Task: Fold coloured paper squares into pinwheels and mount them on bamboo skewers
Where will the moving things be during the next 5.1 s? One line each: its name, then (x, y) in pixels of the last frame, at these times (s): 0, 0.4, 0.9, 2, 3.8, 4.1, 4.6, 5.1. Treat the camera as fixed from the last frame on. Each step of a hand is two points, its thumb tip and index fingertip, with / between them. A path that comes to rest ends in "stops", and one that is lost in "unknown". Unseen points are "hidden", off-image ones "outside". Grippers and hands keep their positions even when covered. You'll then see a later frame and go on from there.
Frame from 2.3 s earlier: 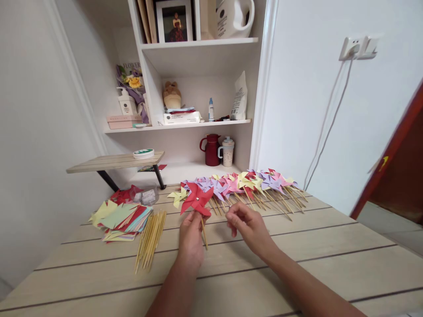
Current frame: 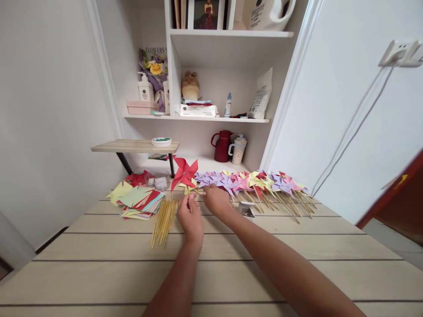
red paper pinwheel on skewer: (184, 174) (180, 175) (174, 178) (173, 183) (199, 175) stops
yellow paper pinwheel on skewer: (190, 188) (190, 187) (185, 189) (190, 180) stops
right hand: (204, 195)/(206, 193) (204, 196)/(204, 195) (203, 198)/(203, 198) (200, 186)/(199, 192) (201, 194)/(205, 198) (201, 194)/(205, 198) (206, 188)/(206, 199) (212, 201)/(212, 213)

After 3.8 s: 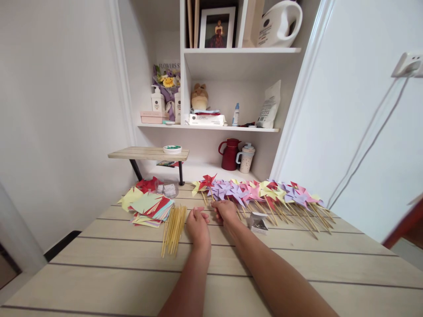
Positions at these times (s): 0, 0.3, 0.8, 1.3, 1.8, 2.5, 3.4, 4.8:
right hand: (212, 202)/(216, 207) (211, 203)/(216, 207) (217, 197)/(217, 208) (223, 211)/(224, 223) (227, 221)/(228, 234) (224, 225)/(227, 238) (222, 228)/(224, 241) (221, 230)/(224, 242)

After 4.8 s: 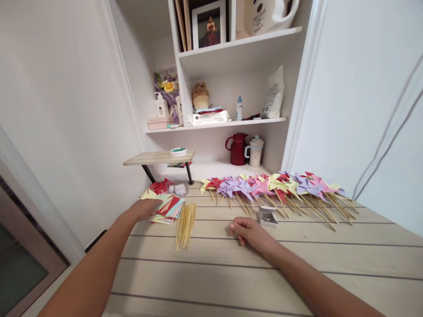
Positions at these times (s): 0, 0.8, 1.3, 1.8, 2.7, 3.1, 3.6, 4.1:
pale green paper square: (162, 200) (163, 200) (164, 200) (161, 197) (237, 216) (252, 229) (254, 213) (240, 209)
left hand: (151, 213)/(162, 203) (161, 211)/(162, 207) (164, 207)/(161, 213) (159, 204)/(158, 209) (228, 229)/(241, 223) (231, 218)/(237, 209) (243, 203)/(239, 193) (237, 207)/(232, 204)
right hand: (228, 225)/(232, 236) (227, 225)/(232, 236) (227, 226)/(232, 237) (227, 225)/(232, 237) (236, 212)/(238, 205) (243, 208)/(246, 196) (259, 194)/(261, 189) (243, 205)/(244, 200)

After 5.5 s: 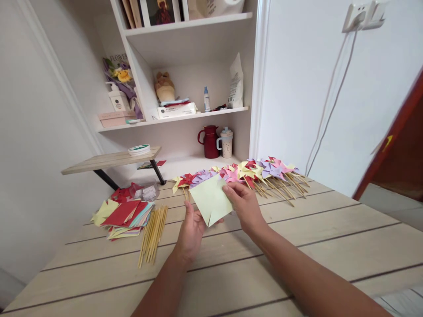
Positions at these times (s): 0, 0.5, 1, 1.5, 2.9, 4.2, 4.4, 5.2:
pale green paper square: (211, 199) (209, 207) (202, 201) (186, 197) (197, 195) (199, 194) (198, 193) (215, 205)
left hand: (188, 199)/(213, 198) (210, 206)/(216, 201) (202, 201)/(206, 194) (183, 196)/(190, 190) (199, 201)/(199, 194) (199, 202)/(201, 211) (196, 202)/(198, 209) (205, 210)/(211, 205)
right hand: (223, 188)/(222, 192) (218, 192)/(218, 197) (232, 182)/(223, 181) (208, 217)/(199, 204) (208, 206)/(209, 211) (212, 201)/(214, 205) (225, 190)/(227, 175) (215, 204)/(214, 202)

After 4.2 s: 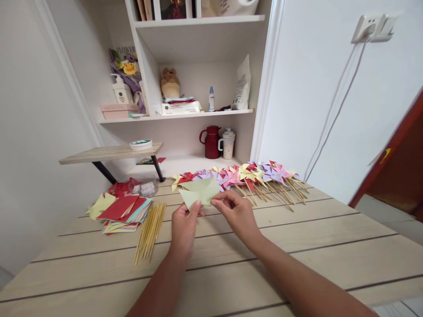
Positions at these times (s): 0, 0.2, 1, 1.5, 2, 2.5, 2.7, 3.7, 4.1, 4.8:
pale green paper square: (200, 192) (200, 191) (216, 205) (218, 196) (214, 200) (195, 195) (195, 196) (199, 193) (200, 194) (208, 204)
left hand: (201, 200)/(202, 209) (197, 200)/(198, 207) (206, 209)/(212, 204) (191, 194)/(196, 190) (213, 207)/(211, 204) (193, 197)/(193, 196) (193, 198)/(193, 197) (199, 201)/(198, 200) (202, 202)/(199, 202) (202, 205)/(206, 204)
right hand: (214, 200)/(215, 204) (228, 189)/(231, 175) (216, 204)/(215, 201) (218, 198)/(216, 194) (211, 205)/(210, 199) (210, 217)/(204, 193) (213, 209)/(208, 196) (207, 207)/(209, 211) (207, 206)/(211, 212) (215, 200)/(220, 178)

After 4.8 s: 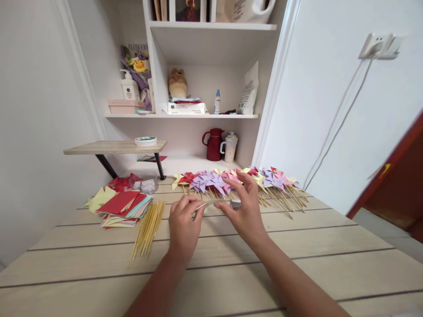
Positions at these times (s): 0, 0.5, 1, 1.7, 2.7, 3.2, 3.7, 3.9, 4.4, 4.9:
pale green paper square: (210, 204) (215, 205) (218, 199) (208, 207) (202, 200) (204, 200) (204, 200) (202, 200) (208, 206) (211, 203)
left hand: (204, 205)/(208, 204) (209, 206)/(213, 206) (211, 202)/(211, 201) (207, 204)/(203, 207) (200, 201)/(197, 204) (202, 202)/(199, 205) (204, 203)/(200, 205) (201, 201)/(199, 203) (207, 207)/(209, 212) (207, 202)/(199, 187)
right hand: (217, 200)/(224, 179) (213, 206)/(213, 209) (213, 203)/(212, 199) (217, 198)/(215, 200) (205, 212)/(203, 215) (207, 207)/(210, 213) (207, 205)/(212, 212) (207, 206)/(210, 209) (214, 205)/(213, 192) (211, 206)/(215, 211)

